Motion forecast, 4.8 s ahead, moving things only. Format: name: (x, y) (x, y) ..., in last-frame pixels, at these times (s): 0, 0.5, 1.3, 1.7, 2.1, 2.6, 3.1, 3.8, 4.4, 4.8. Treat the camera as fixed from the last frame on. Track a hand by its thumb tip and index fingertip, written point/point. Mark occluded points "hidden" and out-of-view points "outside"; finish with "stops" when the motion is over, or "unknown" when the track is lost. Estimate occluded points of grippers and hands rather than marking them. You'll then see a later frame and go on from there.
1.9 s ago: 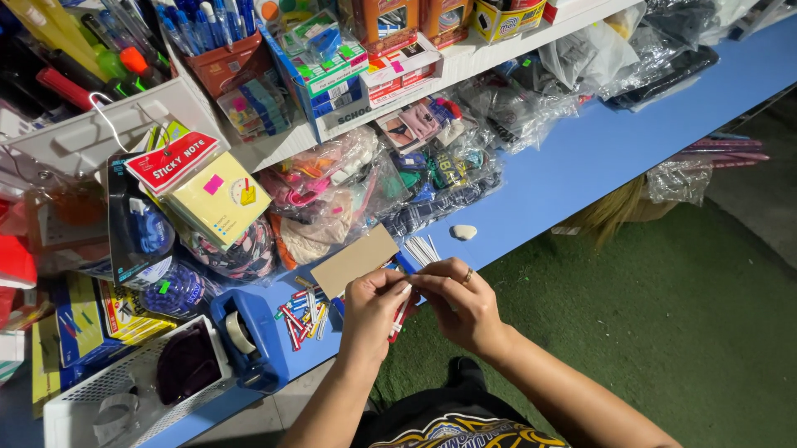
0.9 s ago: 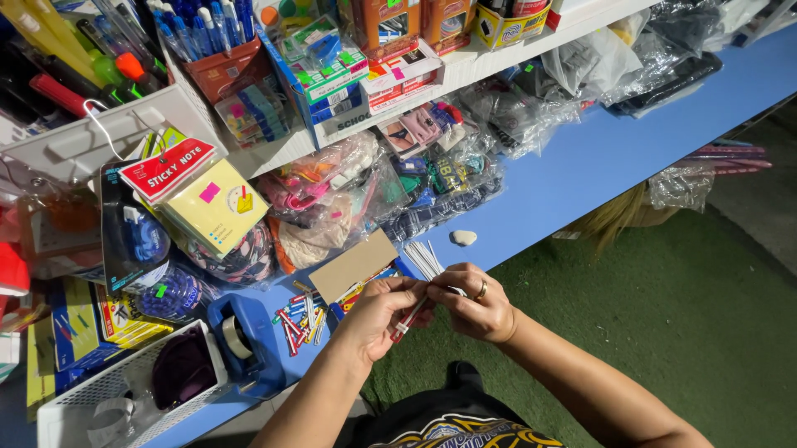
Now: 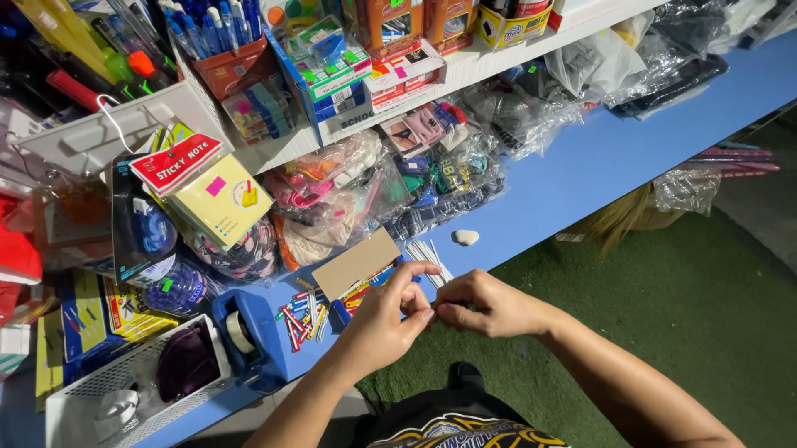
red and white paper fastener: (433, 307) (432, 299) (412, 289) (412, 297) (416, 303) (412, 301) (405, 301) (405, 294) (365, 295) (319, 324)
left hand: (432, 314)/(437, 274) (425, 299)/(426, 256) (405, 292)/(402, 261) (410, 299)/(408, 274) (413, 313)/(419, 296) (414, 325)/(417, 301) (406, 311)/(413, 301) (409, 313)/(419, 300) (367, 303)/(373, 297) (319, 324)/(318, 323)
right hand: (441, 315)/(450, 321) (447, 299)/(447, 316) (433, 302)/(423, 321) (430, 307)/(425, 330) (432, 316)/(429, 342) (425, 321)/(419, 343) (419, 317)/(417, 344) (425, 312)/(419, 336) (417, 309)/(406, 316) (445, 310)/(436, 328)

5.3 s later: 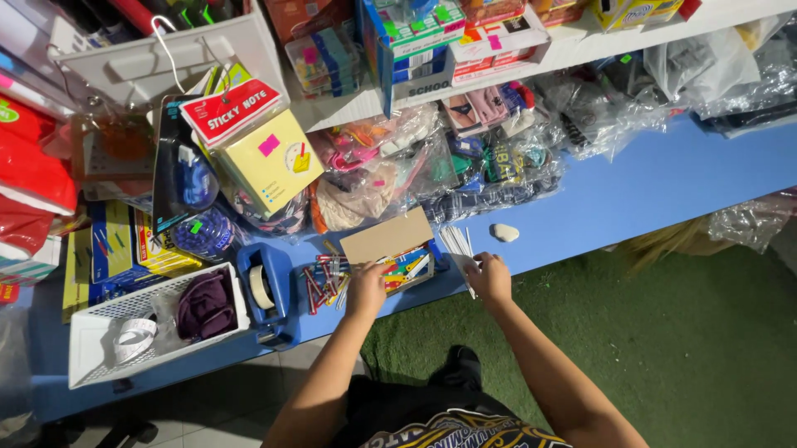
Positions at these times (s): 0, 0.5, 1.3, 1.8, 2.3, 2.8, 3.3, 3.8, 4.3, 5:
yellow paper fastener bar: hidden hidden (385, 264) (393, 252) (385, 231) (423, 254) (449, 262) (453, 267) (455, 273) (456, 274)
white fastener prong strip: hidden hidden hidden (452, 272) (436, 298) (450, 278) (476, 285) stops
left hand: (382, 277)/(385, 266) (386, 280)/(390, 277) (384, 259)/(396, 251) (392, 246)/(392, 245) (383, 230)/(382, 229) (412, 246)/(415, 249) (434, 250)/(435, 250) (431, 250)/(438, 249) (432, 252)/(438, 252) (430, 255)/(435, 255)
right hand: (467, 264)/(474, 257) (468, 261)/(474, 259) (463, 254)/(467, 251) (447, 253)/(446, 256) (434, 289)/(435, 292) (440, 280)/(443, 271) (464, 282)/(469, 280) (470, 286)/(474, 282) (478, 286)/(479, 284) (472, 290)/(481, 289)

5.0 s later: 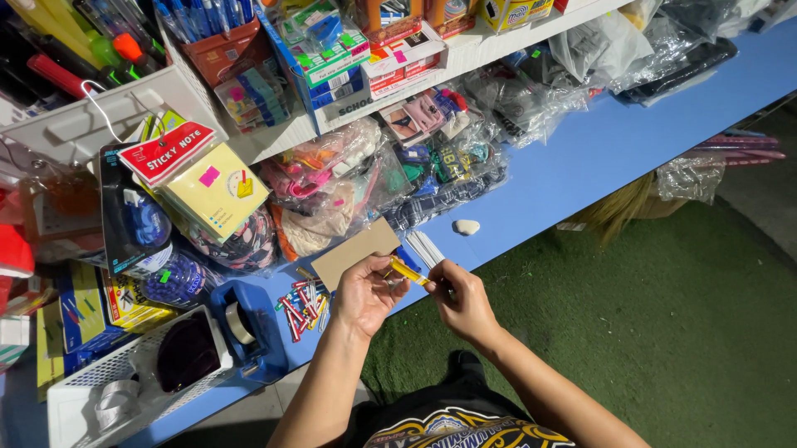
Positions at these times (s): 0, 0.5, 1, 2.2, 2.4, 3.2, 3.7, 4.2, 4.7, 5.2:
yellow paper fastener bar: (410, 273) (411, 268) (409, 272) (403, 267) (399, 259) (398, 264) (394, 264) (395, 263) (399, 258) (398, 268)
white fastener prong strip: (426, 283) (424, 281) (421, 280) (412, 277) (406, 270) (391, 255) (384, 251) (385, 251) (391, 247) (388, 256)
left hand: (383, 259)/(388, 258) (390, 257)/(391, 259) (381, 259)/(386, 255) (381, 258)/(386, 258) (383, 255)/(393, 249) (384, 255)/(396, 246) (378, 251)/(391, 241) (378, 252)/(389, 240) (387, 257)/(394, 243) (388, 255)/(384, 244)
right hand: (427, 284)/(435, 281) (431, 285)/(434, 279) (431, 284)/(435, 283) (417, 285)/(422, 289) (413, 282)/(418, 285) (417, 291)/(419, 297) stops

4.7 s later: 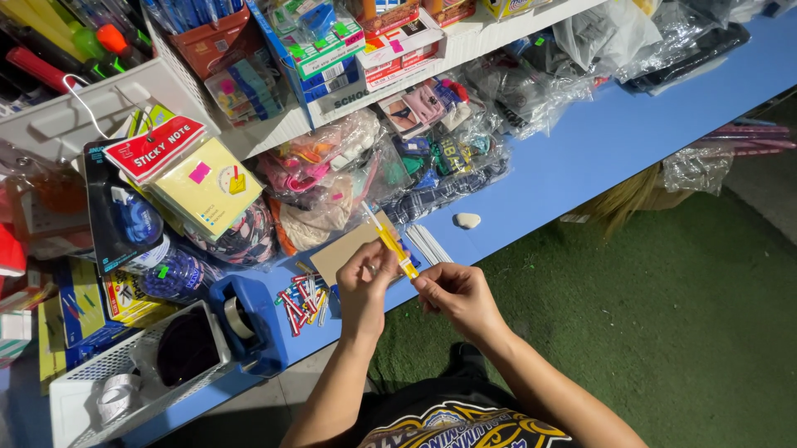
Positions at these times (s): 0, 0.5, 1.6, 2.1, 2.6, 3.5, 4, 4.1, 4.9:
yellow paper fastener bar: (397, 251) (396, 261) (403, 266) (401, 270) (399, 268) (406, 271) (399, 262) stops
white fastener prong strip: (389, 240) (386, 249) (392, 251) (391, 256) (391, 256) (395, 255) (390, 250) stops
left hand: (384, 250)/(392, 236) (385, 248)/(382, 237) (395, 256)/(392, 244) (397, 265)/(390, 251) (402, 269)/(394, 249) (404, 266)/(396, 243) (401, 262)/(393, 245) (402, 264)/(393, 245) (405, 278)/(411, 274)
right hand: (419, 281)/(418, 290) (419, 290)/(417, 295) (423, 296)/(419, 292) (417, 292)/(428, 275) (415, 293)/(430, 278) (424, 296)/(437, 311) (409, 283)/(411, 286) (411, 281)/(413, 290) (412, 278)/(416, 267)

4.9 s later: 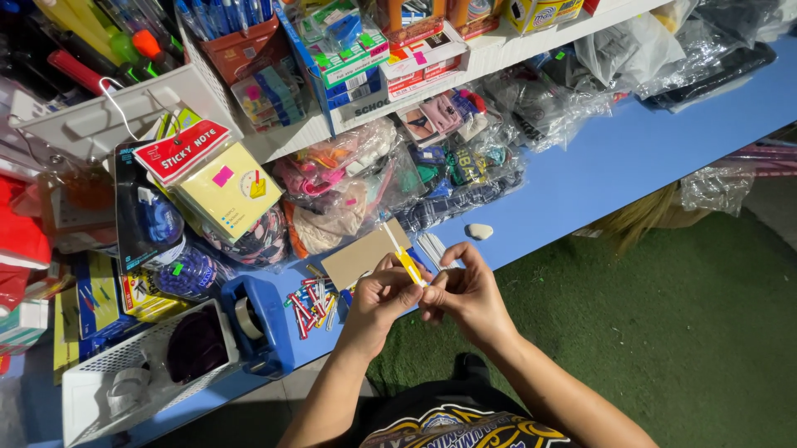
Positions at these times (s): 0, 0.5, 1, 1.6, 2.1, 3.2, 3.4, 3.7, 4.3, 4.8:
yellow paper fastener bar: (411, 268) (407, 272) (408, 306) (409, 291) (400, 328) (410, 319) (408, 316) (435, 303) (446, 311) (458, 298)
white fastener prong strip: (402, 254) (402, 259) hidden hidden (404, 322) (410, 319) (405, 319) hidden hidden hidden
left hand: (418, 287)/(424, 284) (401, 272)/(405, 266) (412, 289)/(414, 284) (408, 285)/(411, 291) (411, 296)/(421, 296) (423, 291)/(435, 296) (423, 303)/(431, 296) (431, 310)/(436, 288) (442, 321)/(450, 288) (452, 298)/(459, 259)
right hand: (425, 288)/(428, 276) (418, 291)/(443, 279) (423, 277)/(424, 274) (417, 284)/(421, 280) (432, 298)/(423, 289) (451, 313)/(438, 293) (450, 309)/(434, 292) (445, 299)/(456, 311) (451, 318)/(467, 329) (460, 303)/(455, 301)

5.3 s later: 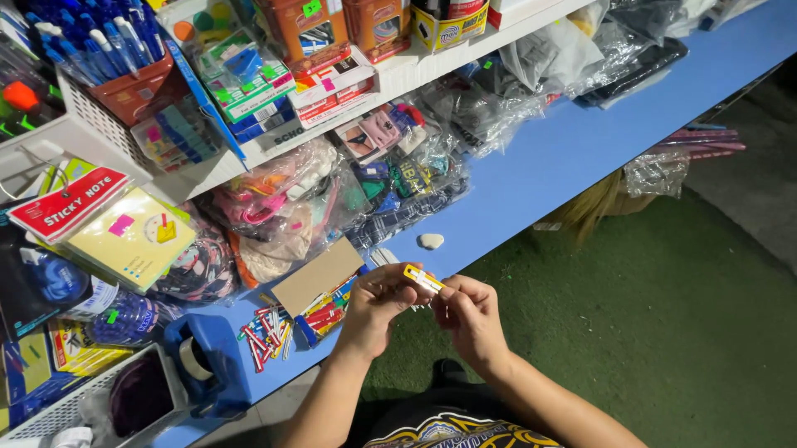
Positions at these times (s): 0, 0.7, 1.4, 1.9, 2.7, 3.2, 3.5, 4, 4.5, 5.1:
yellow paper fastener bar: (425, 280) (437, 277) (440, 252) (378, 268) (320, 295) (306, 295) (337, 291) (382, 268) (365, 267) (347, 270)
white fastener prong strip: (425, 280) (437, 277) (440, 252) (378, 268) (320, 295) (306, 295) (337, 291) (382, 268) (365, 267) (347, 270)
left hand: (415, 294)/(416, 269) (446, 288)/(445, 277) (453, 262)/(453, 256) (384, 279)/(389, 272) (326, 309)/(320, 287) (304, 304)/(305, 288) (343, 304)/(337, 285) (399, 287)/(389, 276) (374, 279)/(378, 270) (346, 275)/(353, 269)
right hand: (445, 291)/(437, 307) (457, 287)/(453, 306) (457, 268)/(455, 290) (399, 279)/(398, 301) (340, 298)/(340, 316) (324, 306)/(323, 320) (355, 295)/(356, 317) (399, 274)/(400, 298) (383, 272)/(383, 295) (367, 275)/(367, 295)

